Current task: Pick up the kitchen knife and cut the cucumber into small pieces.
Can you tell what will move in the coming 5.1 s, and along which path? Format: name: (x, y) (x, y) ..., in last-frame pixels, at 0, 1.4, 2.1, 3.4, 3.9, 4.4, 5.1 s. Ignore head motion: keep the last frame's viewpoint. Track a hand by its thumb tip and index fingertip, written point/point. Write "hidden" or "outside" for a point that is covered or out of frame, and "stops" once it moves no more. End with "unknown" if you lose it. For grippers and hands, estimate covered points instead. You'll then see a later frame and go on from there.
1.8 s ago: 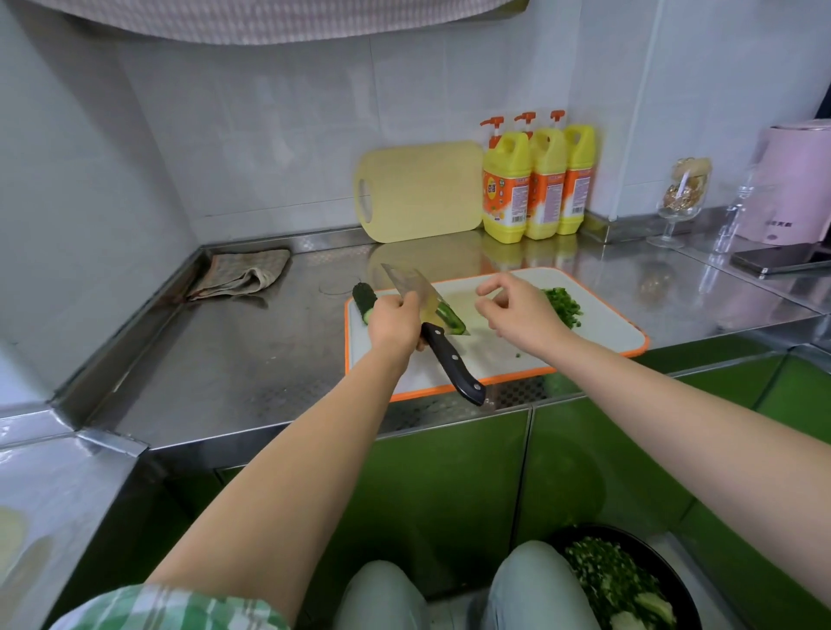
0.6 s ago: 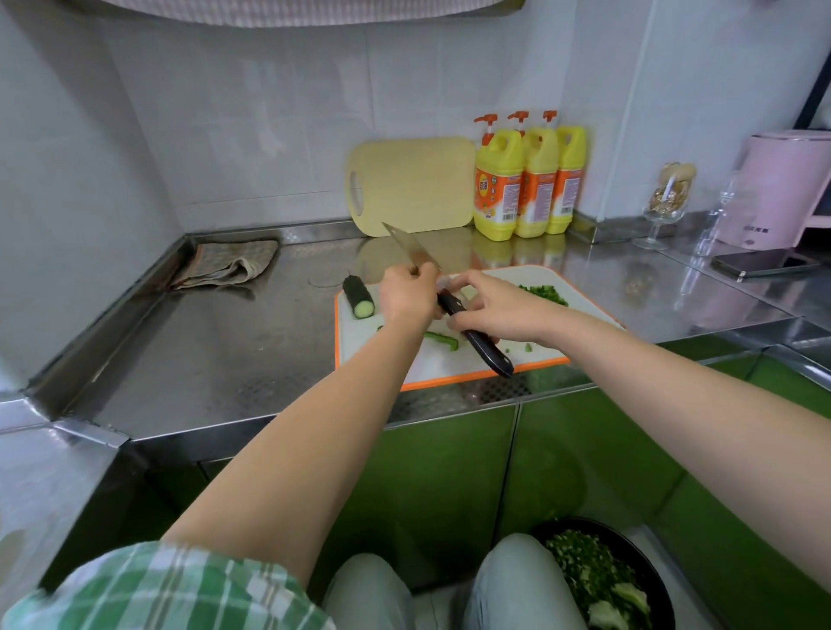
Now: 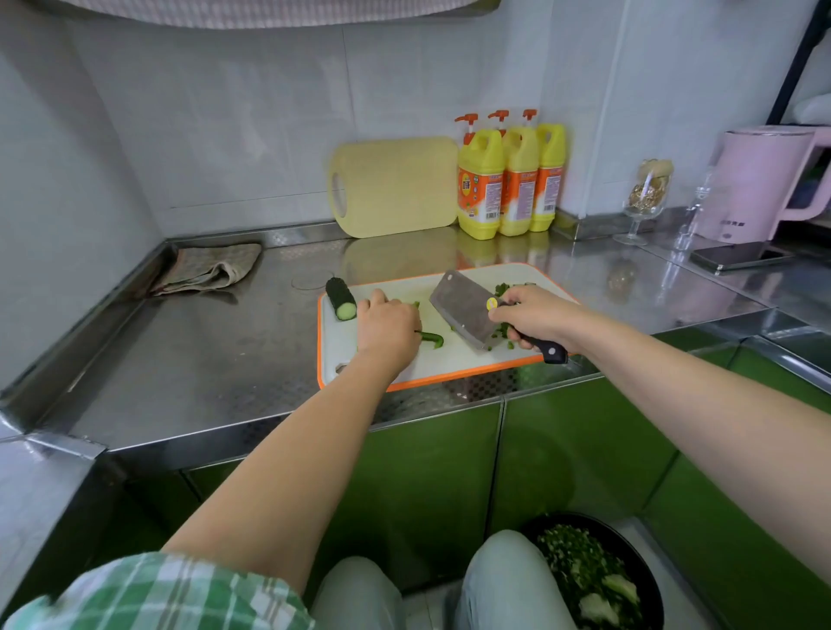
cleaver with black handle: (486, 320) (474, 315) (470, 316) (467, 313) stops
left hand: (410, 323)/(411, 322) (427, 332)/(420, 340) (426, 331)/(423, 336) (424, 329)/(425, 334) (425, 330)/(426, 334) stops
right hand: (493, 313)/(496, 316) (486, 318)/(482, 326) (484, 323)/(480, 328) (479, 323)/(476, 326) (476, 321)/(472, 323) (478, 326)/(474, 334) (479, 322)/(473, 326)

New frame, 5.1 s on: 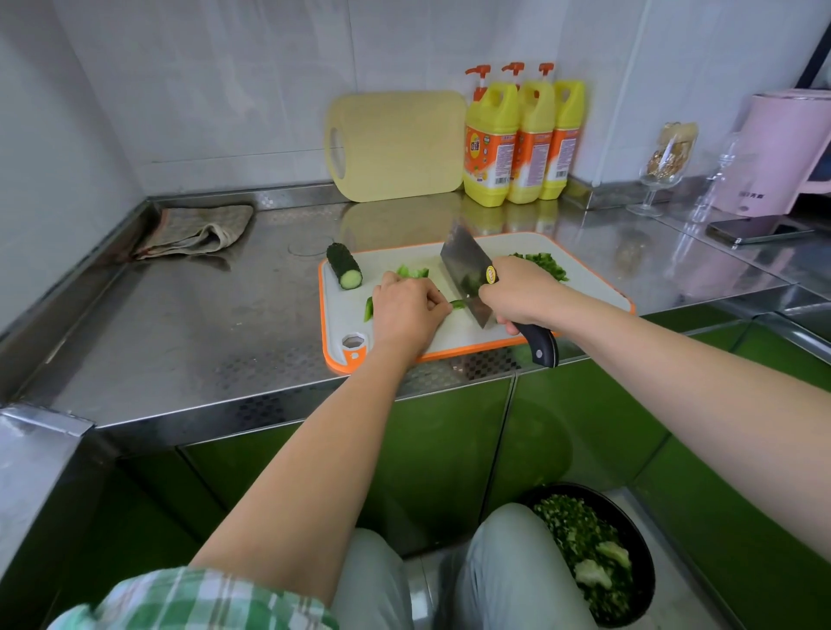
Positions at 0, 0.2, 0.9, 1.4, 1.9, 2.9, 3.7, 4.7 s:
cleaver with black handle: (482, 284) (476, 291) (474, 287) (478, 284) (478, 286) (487, 286) (494, 283) (514, 281)
left hand: (443, 301)/(441, 305) (442, 301)/(441, 305) (434, 303)/(437, 312) (435, 299)/(436, 308) (440, 298)/(438, 304) (448, 297)/(442, 303) (404, 288)/(419, 273) (409, 285)/(398, 289)
right hand: (498, 294)/(492, 297) (492, 304)/(487, 310) (489, 296)/(488, 300) (496, 294)/(494, 298) (491, 297)/(489, 305) (497, 295)/(497, 301) (506, 297)/(503, 305) (529, 290)/(523, 300)

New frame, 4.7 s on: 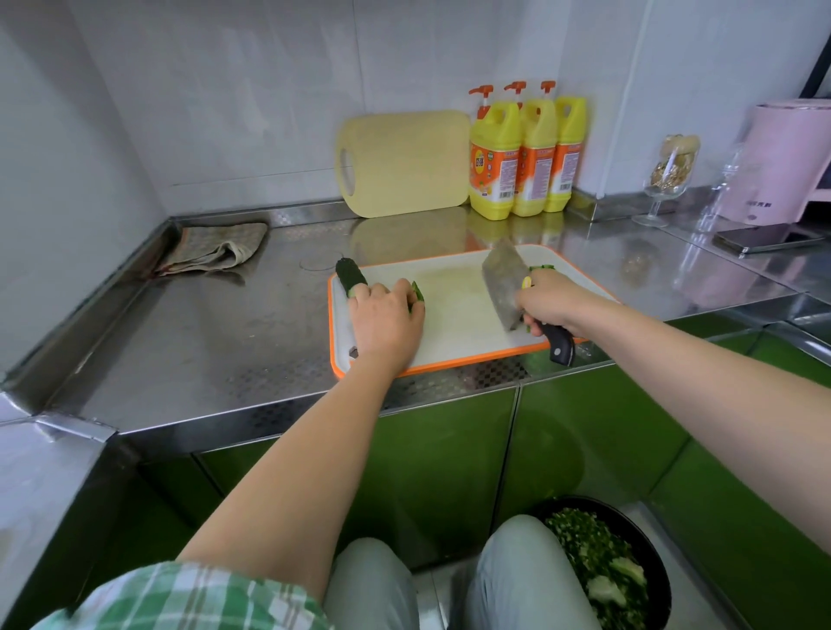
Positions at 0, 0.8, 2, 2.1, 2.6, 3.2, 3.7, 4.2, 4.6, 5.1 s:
cleaver with black handle: (514, 292) (492, 300) (466, 300) (467, 302) (473, 289) (468, 292) (465, 286) (460, 298) (454, 297) (453, 301)
green pepper chunk: (414, 294) (422, 312) (423, 309) (427, 308) (432, 308) (433, 311) (435, 317) stops
left hand: (413, 297)/(403, 301) (418, 319)/(401, 287) (426, 311)/(415, 298) (440, 310)/(420, 298) (421, 309)/(417, 291) (422, 308)/(420, 291) (412, 302)/(419, 299) (417, 299)/(420, 308) stops
right hand: (529, 301)/(523, 311) (508, 313)/(503, 319) (484, 326)/(480, 331) (487, 319)/(486, 330) (485, 302)/(487, 307) (484, 305)/(487, 316) (482, 296)/(479, 302) (473, 306)/(482, 316) (472, 311)/(473, 319) (472, 319)/(473, 326)

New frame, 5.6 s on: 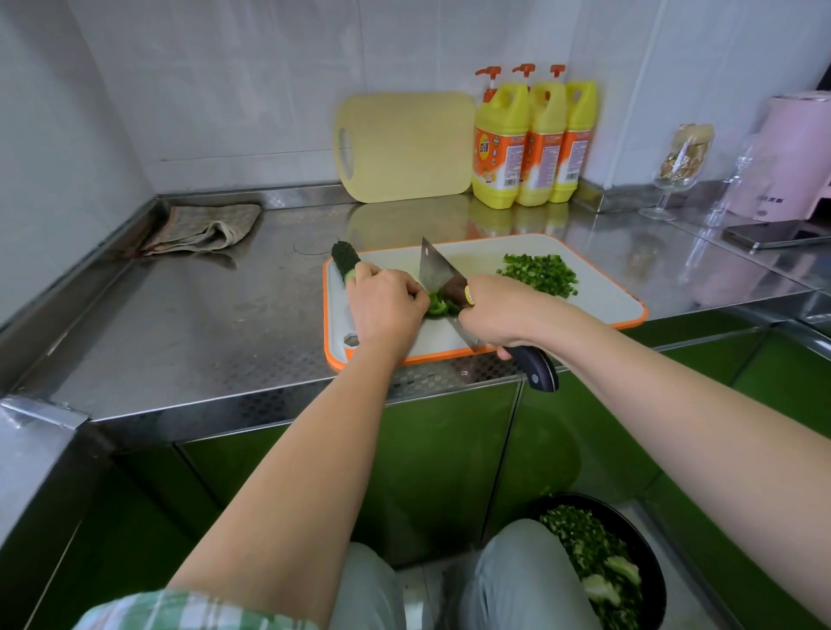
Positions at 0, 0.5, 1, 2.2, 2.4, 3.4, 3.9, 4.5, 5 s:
cleaver with black handle: (456, 294) (461, 273) (457, 289) (452, 288) (452, 289) (455, 277) (447, 292) (420, 279) (453, 272)
green pepper chunk: (440, 307) (437, 307) (434, 308) (427, 307) stops
left hand: (416, 288)/(420, 293) (422, 287)/(419, 292) (417, 286)/(416, 294) (420, 285)/(415, 292) (419, 285)/(416, 290) (416, 291)/(422, 292) (416, 292)/(418, 291) (402, 300)/(411, 306) (411, 296)/(416, 301)
right hand: (480, 323)/(476, 328) (478, 288)/(480, 291) (476, 303)/(475, 311) (471, 300)/(472, 311) (466, 297)/(470, 308) (475, 292)/(471, 296) (464, 305)/(466, 317) (448, 310)/(449, 323) (470, 289)/(466, 291)

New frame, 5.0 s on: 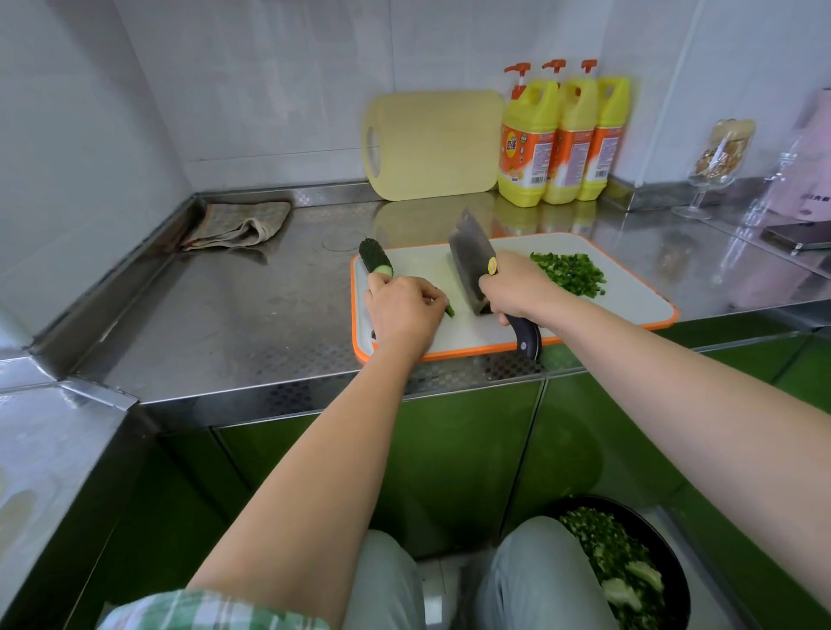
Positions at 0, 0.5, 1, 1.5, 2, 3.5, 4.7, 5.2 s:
cleaver with black handle: (479, 270) (470, 299) (496, 290) (485, 287) (473, 295) (467, 284) (453, 289) (453, 288)
green pepper chunk: (448, 309) (412, 294) (439, 302) (445, 307) stops
left hand: (437, 293)/(442, 298) (414, 299)/(389, 284) (434, 298)/(425, 289) (437, 298)/(435, 287) (438, 300)/(435, 295) (436, 300)/(434, 298) (424, 300)/(430, 311) (432, 295)/(431, 300)
right hand: (496, 287)/(492, 289) (484, 312)/(482, 331) (514, 309)/(511, 327) (507, 302)/(503, 315) (497, 307)/(500, 329) (489, 300)/(488, 314) (478, 310)/(473, 327) (477, 311)/(476, 325)

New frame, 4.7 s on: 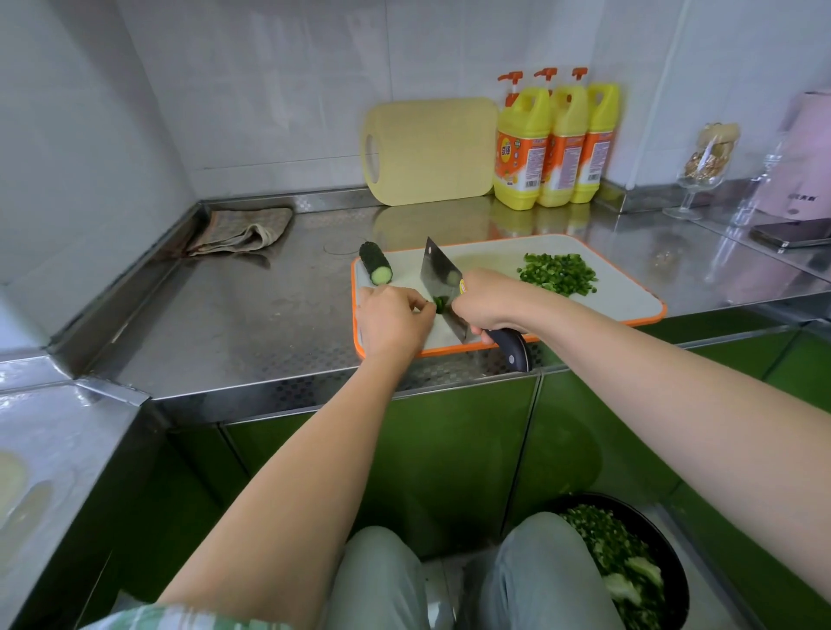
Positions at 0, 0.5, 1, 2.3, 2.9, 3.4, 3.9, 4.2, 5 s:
cleaver with black handle: (449, 287) (448, 286) (452, 286) (441, 282) (502, 250) (514, 261) (520, 256) (537, 251) (542, 259)
green pepper chunk: (440, 304) (442, 305) (436, 307) (436, 306) (489, 296) stops
left hand: (422, 299)/(428, 310) (430, 294)/(429, 299) (419, 303)/(424, 310) (428, 306)/(434, 308) (420, 297)/(424, 292) (452, 302)/(458, 293) (460, 321)/(465, 323) (469, 294)/(478, 293) (487, 307)/(500, 293)
right hand: (472, 307)/(468, 323) (472, 308)/(471, 321) (476, 305)/(475, 322) (464, 309)/(460, 321) (511, 264)/(511, 270) (528, 277)/(526, 280) (532, 272)/(535, 282) (550, 268)/(547, 276) (553, 275)/(557, 279)

